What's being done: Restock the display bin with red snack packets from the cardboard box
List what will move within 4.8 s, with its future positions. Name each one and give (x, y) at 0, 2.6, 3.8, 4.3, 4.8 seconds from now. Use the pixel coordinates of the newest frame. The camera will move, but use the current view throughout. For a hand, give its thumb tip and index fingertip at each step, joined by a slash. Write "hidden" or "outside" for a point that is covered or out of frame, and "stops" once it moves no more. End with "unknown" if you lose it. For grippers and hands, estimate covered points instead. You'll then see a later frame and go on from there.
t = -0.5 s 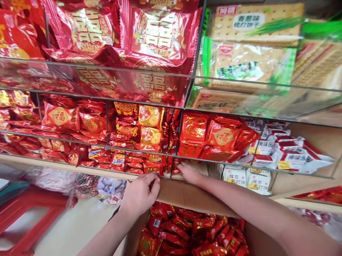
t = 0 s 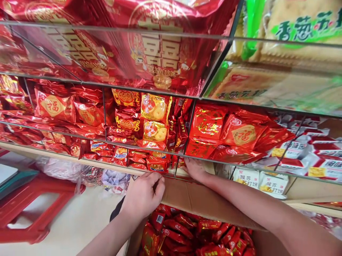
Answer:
red snack packet: hidden (217, 255) hidden (192, 168) (181, 165)
left hand: (161, 180)/(161, 187) outside/(211, 234) outside (165, 178)/(162, 179) (163, 179)/(162, 183)
right hand: (183, 167)/(184, 159) outside/(227, 252) unknown

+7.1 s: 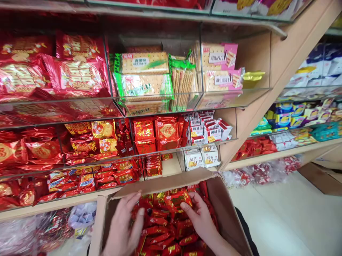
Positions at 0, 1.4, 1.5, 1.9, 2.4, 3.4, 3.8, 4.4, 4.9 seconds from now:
red snack packet: (179, 200) hidden hidden (153, 172) hidden hidden hidden hidden hidden
red snack packet: hidden hidden hidden hidden hidden (181, 205) (183, 218) (193, 221) (163, 170)
left hand: (140, 207)/(140, 192) (131, 180)/(131, 183) (131, 179)/(132, 182) (131, 179)/(131, 182) (132, 178)/(132, 180) (167, 220)/(172, 205) (178, 207)/(180, 209) (173, 214)/(179, 207) (140, 187)/(136, 198)

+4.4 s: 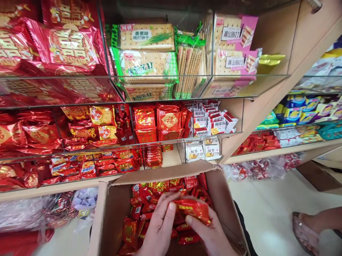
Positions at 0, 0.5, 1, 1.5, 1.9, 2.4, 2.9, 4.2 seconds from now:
red snack packet: (191, 209) (163, 159) (152, 162) (150, 162) (154, 162) (154, 162) (154, 162) hidden
red snack packet: hidden hidden hidden hidden hidden hidden (193, 180) (189, 219)
left hand: (171, 201)/(177, 195) (139, 175)/(135, 185) (136, 173)/(135, 181) (136, 172)/(134, 180) (137, 171)/(134, 179) (147, 199)/(154, 192) unknown
right hand: (189, 214)/(187, 201) (172, 163)/(170, 161) (158, 165)/(157, 161) (155, 164)/(155, 162) (170, 168)/(169, 167) (195, 186)/(191, 177) (196, 183)/(194, 173) (197, 222)/(189, 211)

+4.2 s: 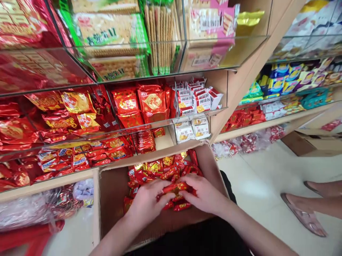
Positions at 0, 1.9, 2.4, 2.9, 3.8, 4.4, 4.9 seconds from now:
red snack packet: hidden hidden hidden hidden hidden (170, 177) (167, 189)
left hand: (172, 193)/(172, 186) (113, 166)/(118, 168) (113, 167)/(117, 170) (113, 163)/(115, 168) (114, 162)/(115, 168) (145, 181)/(151, 173) (160, 189)/(156, 178)

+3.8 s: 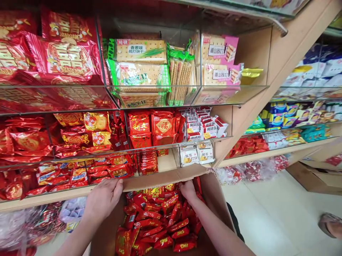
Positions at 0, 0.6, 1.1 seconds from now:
red snack packet: hidden (177, 208) (173, 223)
left hand: (120, 183)/(119, 189) (151, 211)/(157, 200) (166, 222)/(161, 206)
right hand: (180, 180)/(179, 175) (192, 217)/(189, 219) (183, 226)/(182, 212)

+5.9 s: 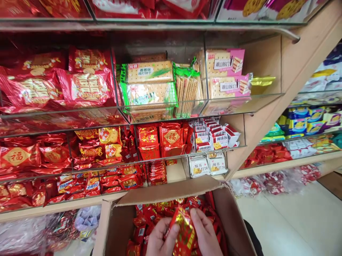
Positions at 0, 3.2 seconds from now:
left hand: (178, 223)/(178, 224) (130, 191)/(129, 198)
right hand: (191, 214)/(190, 224) (161, 165)/(162, 161)

